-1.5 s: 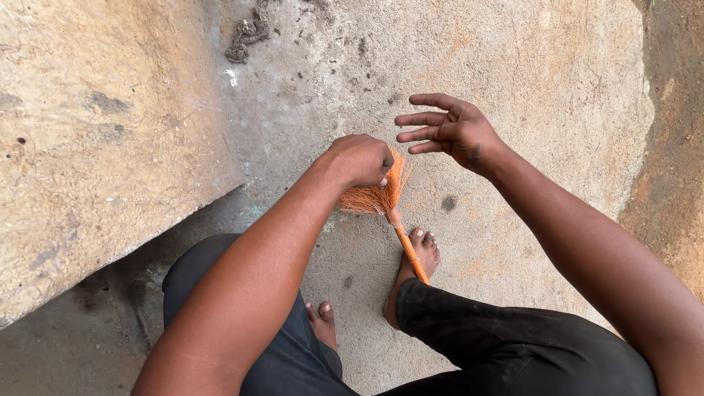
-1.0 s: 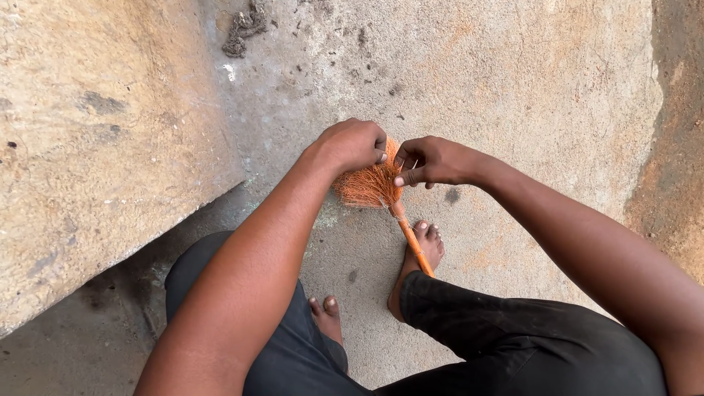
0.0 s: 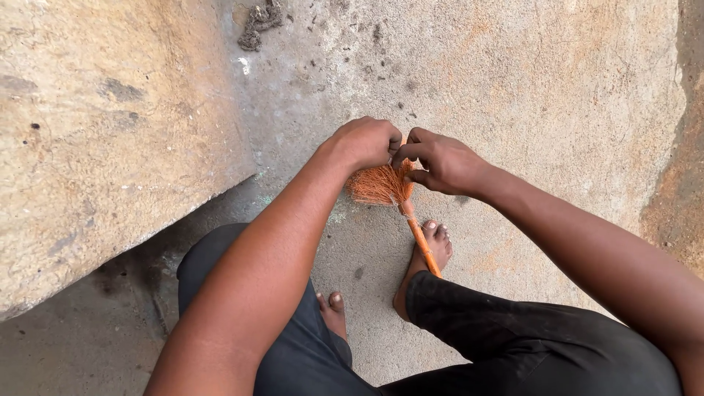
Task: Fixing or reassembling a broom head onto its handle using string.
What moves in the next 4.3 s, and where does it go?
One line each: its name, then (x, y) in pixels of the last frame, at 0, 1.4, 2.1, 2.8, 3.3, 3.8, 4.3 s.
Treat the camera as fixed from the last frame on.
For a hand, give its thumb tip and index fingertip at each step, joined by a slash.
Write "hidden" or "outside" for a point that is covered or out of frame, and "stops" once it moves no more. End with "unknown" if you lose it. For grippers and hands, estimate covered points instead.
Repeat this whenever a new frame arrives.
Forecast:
orange broom with orange handle: (407, 209) (410, 209) (406, 207) (398, 191) stops
left hand: (385, 162)/(390, 158) (407, 163)/(393, 158) (379, 92)/(393, 66) (397, 137)/(396, 127) (396, 139)/(396, 129) (393, 138)/(392, 131) (392, 138)/(389, 132)
right hand: (406, 181)/(397, 167) (421, 155)/(407, 144) (407, 174)/(410, 174) (422, 147)/(434, 167) (438, 81)/(435, 94) (399, 146)/(406, 157) (397, 173)/(420, 179)

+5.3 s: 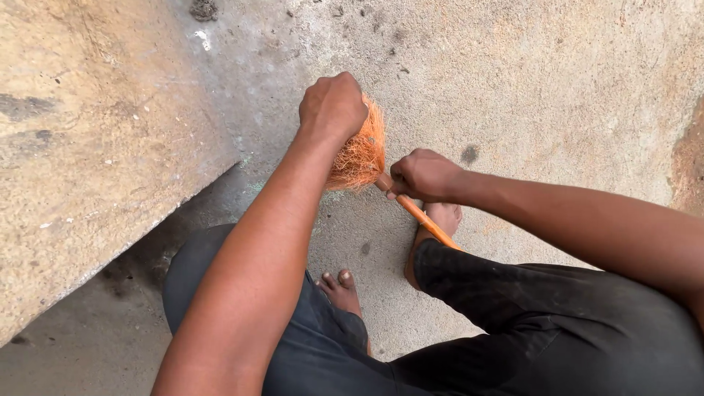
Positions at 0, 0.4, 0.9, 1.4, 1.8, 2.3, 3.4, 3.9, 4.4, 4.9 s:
orange broom with orange handle: (384, 183) (381, 162) (381, 156) (374, 157) (371, 158) (379, 156) (388, 161) (378, 166) (377, 168) (387, 164)
left hand: (355, 104)/(349, 103) (358, 85)/(347, 80) (352, 73)/(342, 67) (344, 76)/(335, 69) (341, 80)/(334, 74) (351, 78)/(342, 65) (344, 68)/(342, 59) (334, 82)/(334, 71) (336, 83)/(328, 68) (353, 76)/(346, 66)
right hand: (387, 194)/(407, 185) (412, 127)/(417, 115) (403, 207)/(411, 207) (441, 112)/(432, 64) (401, 168)/(406, 164) (399, 140)/(403, 87) (373, 86)/(381, 87) (368, 130)/(379, 121) (361, 155)/(367, 132) (398, 103)/(392, 75)

